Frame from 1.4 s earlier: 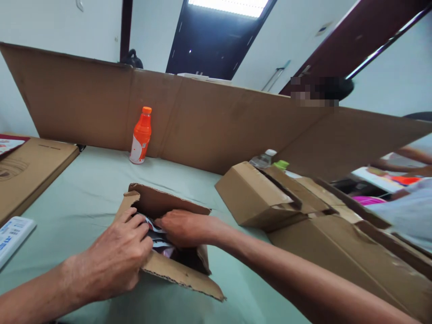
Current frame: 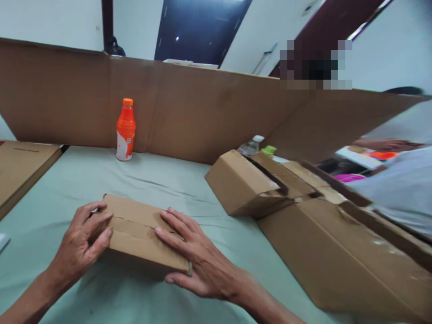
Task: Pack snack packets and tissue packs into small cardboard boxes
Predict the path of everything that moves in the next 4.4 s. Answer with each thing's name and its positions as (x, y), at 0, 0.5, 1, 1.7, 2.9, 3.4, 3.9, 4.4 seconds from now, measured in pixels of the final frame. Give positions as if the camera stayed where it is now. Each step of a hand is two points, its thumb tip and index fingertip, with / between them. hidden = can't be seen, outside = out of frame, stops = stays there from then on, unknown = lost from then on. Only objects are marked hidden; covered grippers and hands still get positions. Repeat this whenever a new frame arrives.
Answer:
small cardboard box with torn flaps: (142, 232) (218, 244) (297, 242) stops
left hand: (105, 226)/(112, 216) (133, 233)/(137, 211) (125, 258)/(139, 244) (151, 309)/(156, 265) (88, 268)/(89, 245) (89, 266)/(88, 243) unknown
right hand: (163, 277)/(153, 228) (252, 280)/(253, 248) (306, 261)/(328, 249) (162, 305)/(152, 273) outside outside outside outside

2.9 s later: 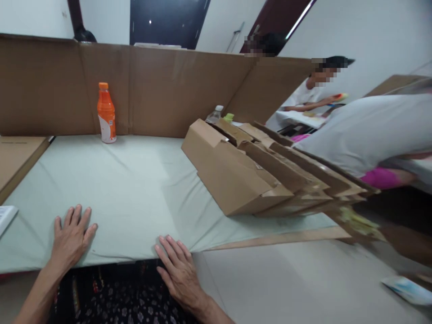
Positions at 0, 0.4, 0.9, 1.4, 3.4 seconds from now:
small cardboard box with torn flaps: (240, 180) (240, 180) (240, 180) (240, 180) (142, 230)
right hand: (165, 264)/(152, 246) (263, 253)/(255, 241) (293, 237)/(273, 231) (281, 227)/(276, 233) (163, 210)/(147, 204)

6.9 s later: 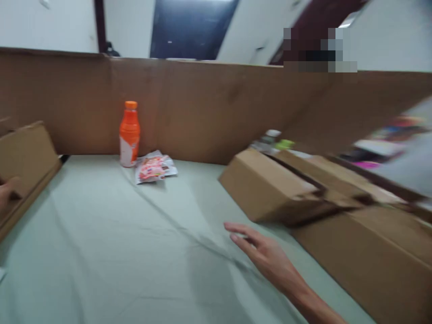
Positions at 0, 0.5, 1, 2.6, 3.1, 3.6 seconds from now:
small brown cardboard box: (267, 186) (259, 209) (246, 244) (179, 302) (179, 306) (181, 319)
orange-red nut packet: hidden hidden hidden (231, 145) (158, 185) (158, 185)
white snack packet with brown squares: hidden hidden hidden (166, 276) (166, 276) (185, 260)

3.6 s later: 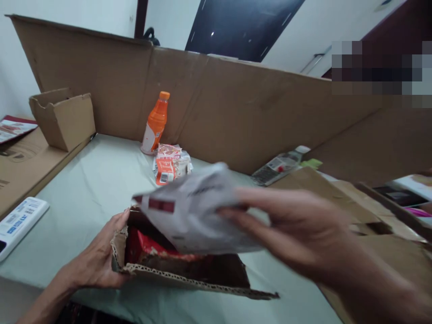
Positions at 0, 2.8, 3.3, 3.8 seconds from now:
small brown cardboard box: (182, 257) hidden hidden (26, 143)
small brown cardboard box: (391, 261) (396, 292) (370, 294) (228, 284)
white snack packet with brown squares: (199, 212) (180, 149) stops
left hand: (129, 272)/(129, 212) (156, 219)/(166, 199) (154, 243)/(168, 223) (171, 310)/(153, 212)
right hand: (222, 208)/(211, 221) (384, 265)/(385, 251) (397, 282)/(396, 286) outside/(255, 309)

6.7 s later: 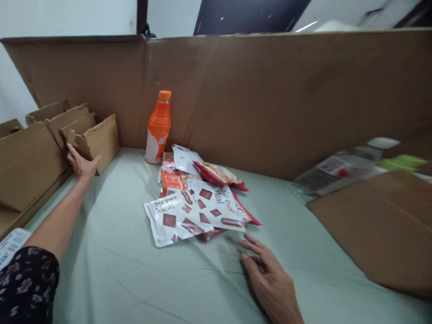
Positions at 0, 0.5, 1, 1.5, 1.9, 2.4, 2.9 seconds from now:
small brown cardboard box: (95, 144) (105, 138) stops
small brown cardboard box: (378, 225) outside (399, 263) hidden outside outside outside
left hand: (102, 157)/(68, 146) (141, 217)/(131, 192) (150, 235)/(142, 205) outside/(203, 274) outside/(203, 263) outside/(194, 267) outside/(177, 267)
right hand: (242, 251)/(237, 243) (413, 238)/(430, 220) outside unknown

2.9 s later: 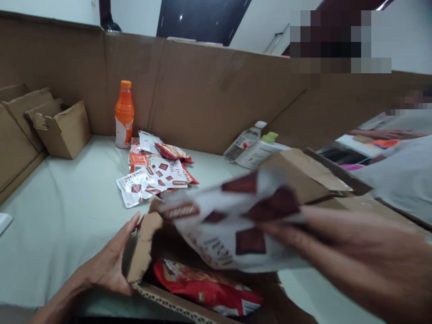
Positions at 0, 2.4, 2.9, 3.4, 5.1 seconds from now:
small brown cardboard box: (209, 274) (49, 158) stops
small taped cardboard box: (378, 209) (380, 243) (308, 254) (194, 299) (87, 145)
white Super Meat packet: (233, 221) (133, 182) stops
right hand: (250, 216)/(242, 229) (383, 202)/(406, 209) (333, 247)/(328, 247) unknown

